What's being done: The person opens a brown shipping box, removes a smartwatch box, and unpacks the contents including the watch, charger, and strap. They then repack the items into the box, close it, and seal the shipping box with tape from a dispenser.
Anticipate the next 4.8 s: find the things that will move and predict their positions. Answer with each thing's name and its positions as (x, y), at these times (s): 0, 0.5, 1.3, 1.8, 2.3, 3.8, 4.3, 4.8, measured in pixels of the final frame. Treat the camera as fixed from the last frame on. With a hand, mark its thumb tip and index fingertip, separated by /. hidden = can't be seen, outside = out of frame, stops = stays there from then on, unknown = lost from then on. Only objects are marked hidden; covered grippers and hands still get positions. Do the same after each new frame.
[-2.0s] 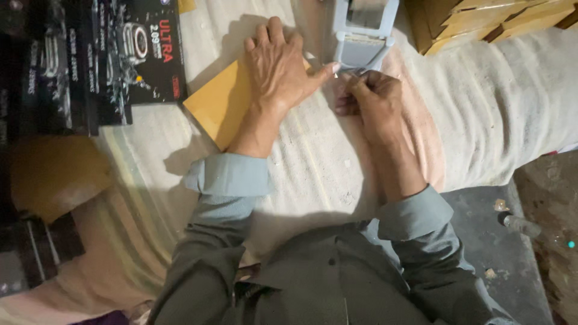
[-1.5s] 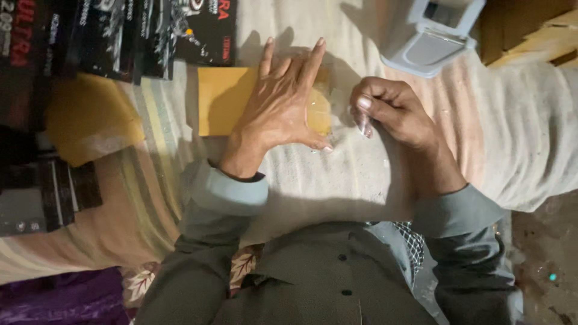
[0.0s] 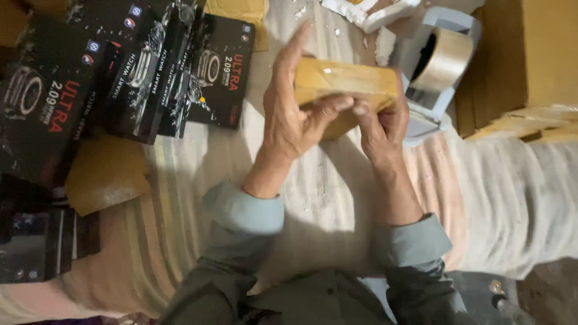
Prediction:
small yellow-brown cardboard box: (345, 92) (352, 121) (364, 118) (274, 86) (283, 88) hidden hidden hidden
strip of clear tape: (348, 77) (358, 119) (363, 126) (304, 93) (252, 63) hidden hidden hidden
left hand: (355, 108)/(298, 34) (335, 92)/(329, 102) (372, 131)/(378, 98) (254, 52)/(234, 28) (282, 79)/(252, 30) (297, 70)/(294, 65) (314, 99)/(309, 90) (313, 94)/(304, 96)
right hand: (359, 104)/(366, 85) (397, 108)/(362, 110) (416, 132)/(364, 98) (284, 149)/(332, 65) (286, 154)/(327, 69) unknown

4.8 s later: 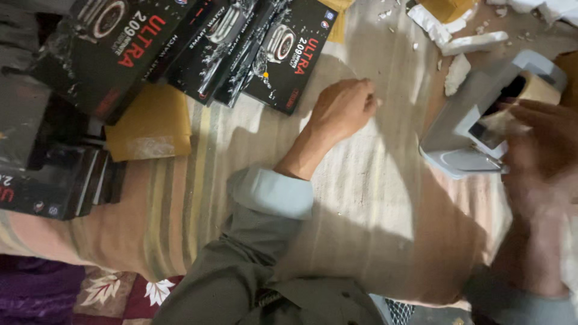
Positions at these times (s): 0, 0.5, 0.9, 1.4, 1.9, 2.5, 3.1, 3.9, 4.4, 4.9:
black smartwatch box: (291, 54) (291, 54) (300, 47) (313, 46) (366, 93) (384, 81) (389, 87) (388, 87) (385, 86) (409, 80)
white plastic tray: hidden hidden hidden hidden hidden hidden (392, 78) (382, 93) (390, 100) (450, 89)
white charging cable: hidden hidden hidden hidden hidden hidden hidden hidden (398, 82) (372, 98)
smartwatch body: hidden hidden hidden hidden hidden hidden hidden (387, 124) (368, 136) (396, 124)
orange strap with holes: hidden hidden hidden hidden hidden hidden hidden hidden (409, 83) (432, 99)
left hand: (377, 103)/(364, 102) (351, 50)/(340, 61) (360, 46)/(348, 60) (339, 35)/(329, 55) (382, 80)/(352, 56) (387, 91)/(375, 51) (386, 82)/(381, 52) (394, 81)/(378, 85) (392, 77)/(375, 48) (388, 106)/(384, 38)
right hand: (514, 141)/(518, 129) (373, 73)/(366, 76) (340, 60)/(325, 67) (328, 73)/(328, 74) (379, 104)/(371, 113) (390, 96)/(375, 90) (385, 108)/(372, 84) (380, 104)/(385, 73) (419, 109)/(393, 87) (437, 111)/(450, 83)

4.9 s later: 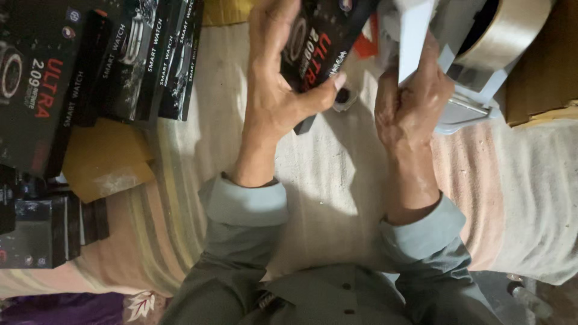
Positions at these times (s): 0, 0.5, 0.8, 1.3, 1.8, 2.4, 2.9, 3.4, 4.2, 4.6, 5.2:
black smartwatch box: (323, 50) (231, 52) (208, 67) stops
white plastic tray: (411, 32) (413, 24) (358, 65) (234, 53) (301, 48) (315, 54) (292, 58) (298, 59) (293, 46) (351, 44) (388, 140)
white charging cable: (324, 69) (303, 93) (304, 88) (306, 80) (307, 72) (298, 80) (273, 72) (282, 76) (408, 45) (491, 34) (488, 43)
left hand: (335, 76)/(293, 2) (271, 40)/outside (314, 67)/(322, 32) (180, 20)/(198, 22) (256, 29)/(275, 15) (270, 30)/(286, 21) (240, 30)/(249, 12) (249, 28)/(265, 4) (228, 33)/(239, 11) (315, 54)/(295, 19) (200, 138)/(347, 104)
right hand: (403, 63)/(409, 24) (410, 54)/(419, 19) (389, 69)/(395, 38) (314, 93)/(315, 85) (314, 94)/(322, 82) (310, 97)/(322, 92) (378, 67)/(373, 62) (344, 76)/(346, 77) (396, 69)/(394, 68) (464, 57)/(452, 60) (480, 64)/(473, 57)

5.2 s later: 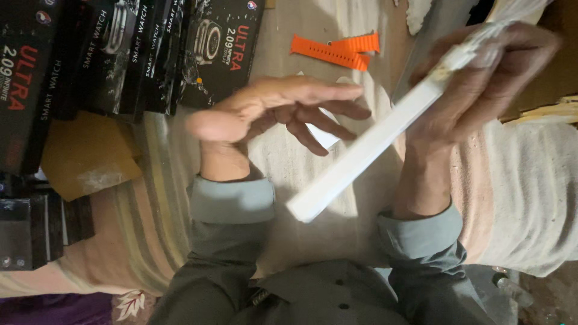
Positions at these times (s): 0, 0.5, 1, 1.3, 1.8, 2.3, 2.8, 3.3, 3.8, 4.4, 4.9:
white plastic tray: (384, 135) (347, 100) (327, 50) (329, 52) (253, 45) (280, 51) (298, 58) (304, 58) stops
white charging cable: (483, 41) (486, 38) (330, 53) (302, 76) (233, 60) (260, 76) (277, 85) (282, 83) stops
smartwatch body: (343, 97) (343, 97) (343, 97) (343, 97) (343, 97) (348, 72) (382, 43) (379, 41) (378, 45) (385, 65) (386, 74)
left hand: (198, 128)/(346, 97) (343, 95)/(346, 90) (280, 26)/(300, 16) (276, 25)/(293, 3) (186, 11)/(221, 10) (228, 14)/(253, 5) (252, 16)/(285, 29) (262, 24)/(284, 11) (265, 24)/(282, 12) (270, 21)/(293, 21) (268, 22)/(289, 21)
right hand: (476, 60)/(468, 54) (467, 71)/(479, 58) (337, 83)/(348, 84) (321, 95)/(335, 96) (352, 76)/(363, 62) (351, 66)/(354, 55) (457, 34)/(388, 20) (463, 43)/(384, 35) (463, 47)/(387, 43) (411, 42)/(367, 48) (437, 35)/(362, 59)

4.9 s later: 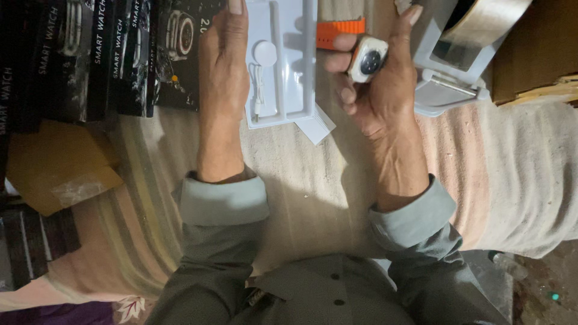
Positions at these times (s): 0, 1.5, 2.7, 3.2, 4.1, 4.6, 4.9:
white plastic tray: (280, 50) (283, 45) (284, 44) (285, 44) (293, 49) (329, 115) (322, 112)
white charging cable: (260, 78) (265, 84) (265, 86) (265, 85) (272, 88) (300, 133) (298, 132)
smartwatch body: (368, 60) (360, 37) (348, 57) (351, 43) (368, 31) (358, 57) (349, 62)
left hand: (235, 11)/(262, 8) outside/(277, 19) (246, 5)/(280, 25) (247, 3)/(273, 4) (259, 8)/(278, 14) (331, 73)/(317, 94) (329, 74)/(316, 91)
right hand: (421, 15)/(343, 46) (368, 40)/(362, 7) (356, 58)/outside (345, 51)/outside (394, 34)/outside (373, 28)/outside (358, 42)/outside

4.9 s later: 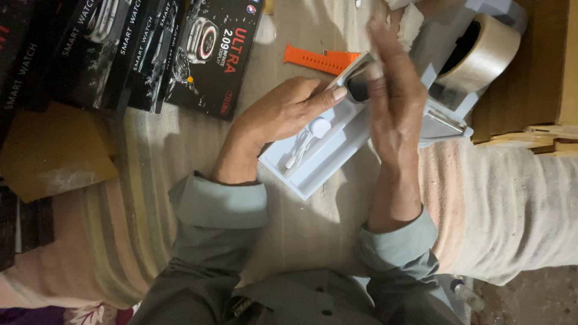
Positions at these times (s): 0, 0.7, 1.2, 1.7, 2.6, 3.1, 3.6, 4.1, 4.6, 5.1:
white plastic tray: (330, 128) (319, 81) (322, 53) (315, 45) (336, 63) (257, 43) (256, 50) (273, 48) (321, 70) (262, 44)
white charging cable: (305, 144) (299, 108) (316, 82) (395, 79) (323, 80) (244, 49) (248, 59) (259, 63) (303, 89) (246, 56)
smartwatch body: (359, 87) (320, 24) (297, 6) outside (322, 13) hidden hidden hidden (319, 18) hidden
orange strap with holes: (316, 60) (316, 60) (316, 60) (316, 60) (316, 60) (316, 60) (332, 79) (341, 57) (334, 86) (281, 48)
orange strap with buckle: (343, 57) (343, 57) (343, 57) (343, 57) (343, 57) (343, 57) (343, 57) (343, 57) (343, 57) (345, 104)
left hand: (341, 94)/(324, 108) (302, 40)/(314, 54) (298, 35)/(302, 50) (293, 33)/(303, 23) (327, 72)/(322, 58) (235, 30)/(228, 8) (244, 38)/(238, 10) (261, 44)/(260, 15) (307, 69)/(306, 53) (242, 33)/(242, 11)
right hand: (374, 70)/(379, 34) (393, 64)/(391, 41) (322, 96)/(332, 92) (399, 88)/(393, 80) (334, 92)/(340, 91) (364, 78)/(360, 55) (330, 100)/(350, 96) (340, 72)/(354, 63) (336, 77)/(344, 81) (332, 108)/(357, 101)

